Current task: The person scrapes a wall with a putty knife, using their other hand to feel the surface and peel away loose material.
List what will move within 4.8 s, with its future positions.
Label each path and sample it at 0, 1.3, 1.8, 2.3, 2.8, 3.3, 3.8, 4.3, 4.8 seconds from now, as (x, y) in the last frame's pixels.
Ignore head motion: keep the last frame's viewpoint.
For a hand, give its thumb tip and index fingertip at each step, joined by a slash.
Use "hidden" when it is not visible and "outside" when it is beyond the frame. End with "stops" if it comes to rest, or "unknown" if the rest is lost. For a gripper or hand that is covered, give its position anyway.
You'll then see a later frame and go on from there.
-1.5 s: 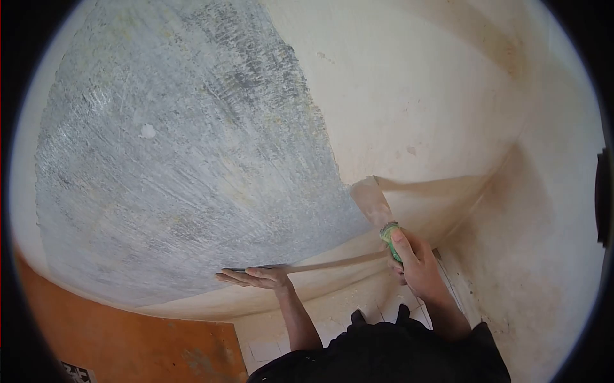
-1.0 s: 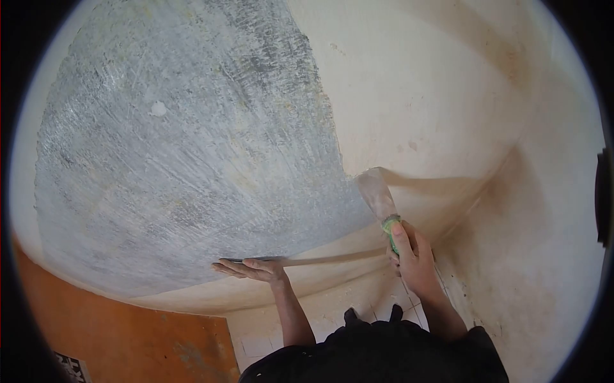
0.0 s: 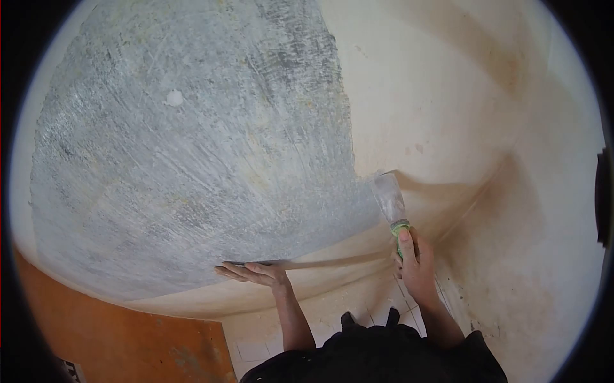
putty knife with green handle: (396, 214) (382, 218) (383, 193) (367, 222) (377, 225) (382, 216) (382, 211) (386, 215) (387, 214)
right hand: (403, 230)/(394, 242) (384, 232)/(377, 241) (386, 221)/(373, 232) (379, 231)/(361, 257) (395, 226)/(383, 259) (400, 221)/(389, 255) (398, 208)/(387, 243) (402, 218)/(393, 252) (405, 213)/(395, 250)

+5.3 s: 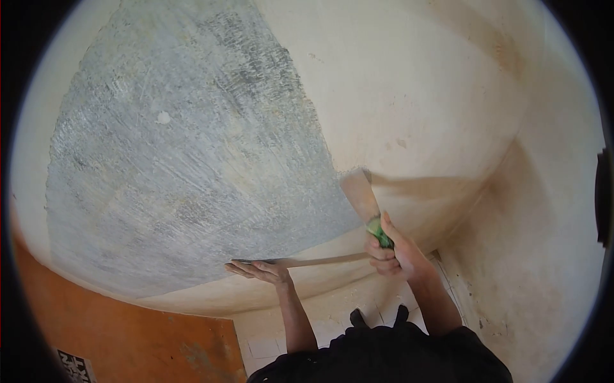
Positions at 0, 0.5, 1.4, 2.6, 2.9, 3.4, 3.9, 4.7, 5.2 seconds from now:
putty knife with green handle: (369, 212) (370, 216) (365, 216) (371, 225) (374, 220) (372, 190) (378, 219) (373, 188) (372, 211)
right hand: (387, 210)/(379, 247) (386, 214)/(377, 250) (381, 215)/(370, 250) (385, 217)/(375, 250) (390, 213)/(376, 247) (390, 191)/(380, 229) (395, 210)/(389, 245) (394, 192)/(386, 233) (392, 202)/(385, 240)

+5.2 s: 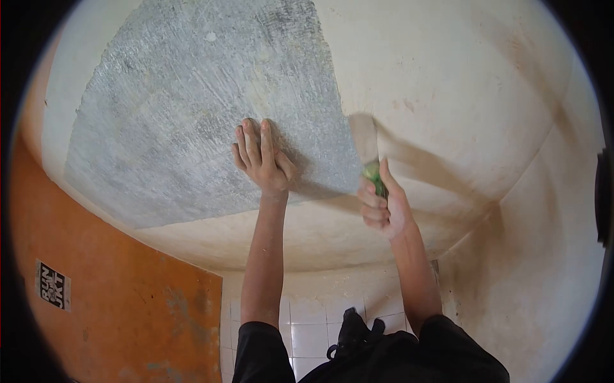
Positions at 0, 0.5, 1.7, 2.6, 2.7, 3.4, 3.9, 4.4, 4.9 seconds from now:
putty knife with green handle: (369, 157) (369, 167) (363, 213) (356, 152) (353, 159) (365, 166) stops
left hand: (270, 148)/(262, 121) (270, 150)/(262, 122) (269, 149)/(262, 123) (341, 183)/(342, 170) (354, 181)/(357, 173) (351, 171)/(377, 185) (354, 172)/(380, 183) stops
right hand: (390, 155)/(377, 189) (387, 166)/(374, 198) (374, 217)/(357, 227) (368, 161)/(349, 173) (364, 165)/(346, 174) (454, 160)/(439, 170) (450, 158)/(436, 174) (417, 163)/(430, 154) (419, 168)/(429, 158)

